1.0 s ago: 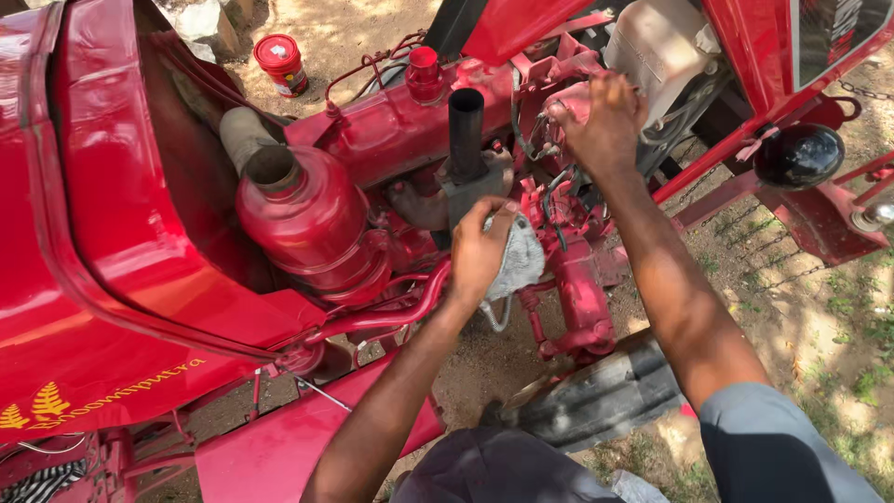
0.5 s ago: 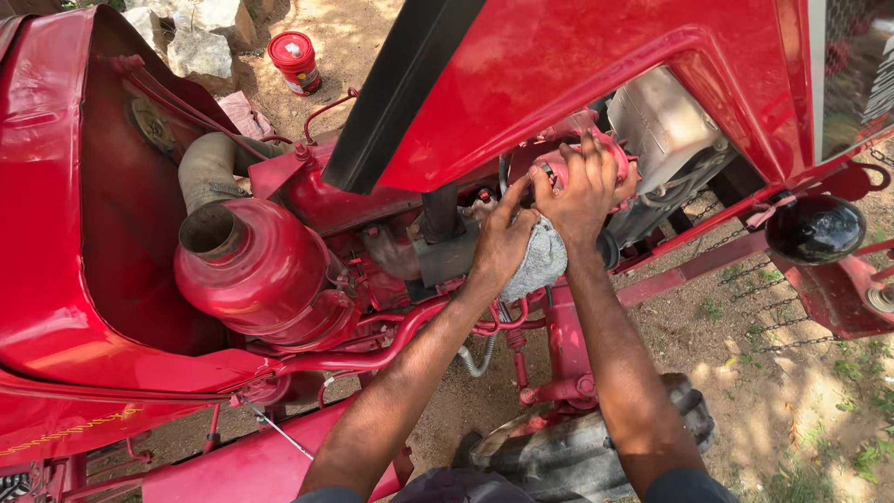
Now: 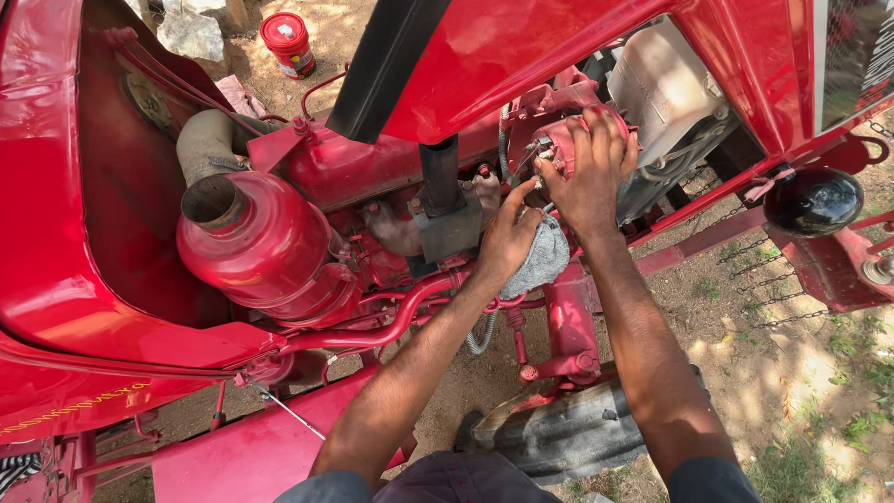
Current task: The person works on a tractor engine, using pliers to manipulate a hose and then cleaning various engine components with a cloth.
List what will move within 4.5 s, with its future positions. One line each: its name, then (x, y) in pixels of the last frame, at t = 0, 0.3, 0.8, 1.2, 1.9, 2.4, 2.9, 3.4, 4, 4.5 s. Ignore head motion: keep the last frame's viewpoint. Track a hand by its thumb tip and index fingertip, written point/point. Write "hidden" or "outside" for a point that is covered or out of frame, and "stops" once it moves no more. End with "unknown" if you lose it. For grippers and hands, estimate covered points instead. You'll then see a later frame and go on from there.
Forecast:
grey cloth rag: (541, 257) (548, 261) (563, 242) (563, 242) (512, 285) (441, 346) outside outside outside outside
left hand: (537, 212)/(530, 182) (547, 218)/(527, 184) (549, 193)/(540, 159) (548, 194)/(544, 159) (498, 244)/(508, 234) (428, 328)/(427, 297) outside outside outside outside
right hand: (536, 166)/(571, 120) (556, 151)/(573, 118) (570, 144)/(573, 119) (570, 146)/(575, 119) (536, 169)/(541, 163) (474, 298)/(468, 307) (312, 428)/(292, 433) outside outside outside

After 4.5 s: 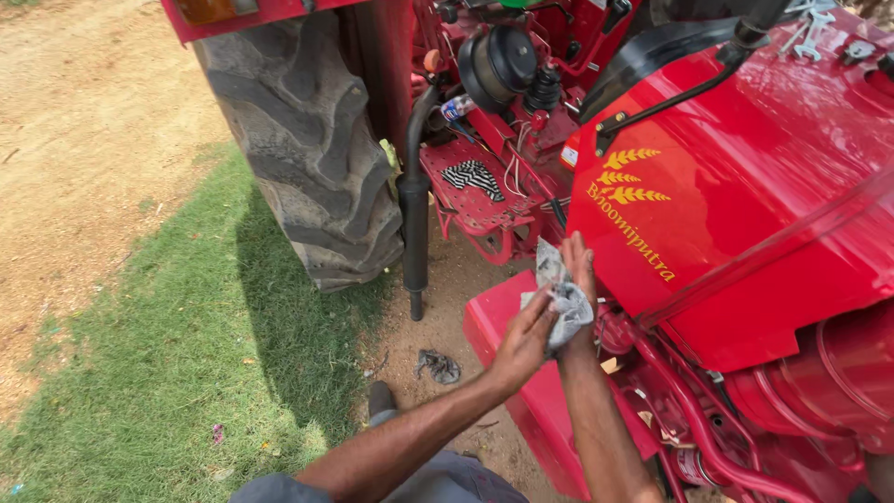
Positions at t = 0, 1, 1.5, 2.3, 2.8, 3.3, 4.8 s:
grey cloth rag: (562, 298) (545, 269) (532, 297) (511, 323) (607, 336) (444, 356) (565, 301)
left hand: (549, 306)/(553, 277) (536, 263)/(540, 252) (515, 283)/(532, 271) (510, 281)/(528, 286) (577, 312)/(606, 333) (568, 159)/(608, 155) (547, 282)/(542, 234)
right hand: (586, 259)/(569, 236) (591, 273)/(550, 251) (506, 321)/(527, 271) (536, 330)/(533, 299) (613, 321)/(594, 310) (488, 332)/(461, 328) (554, 293)/(561, 279)

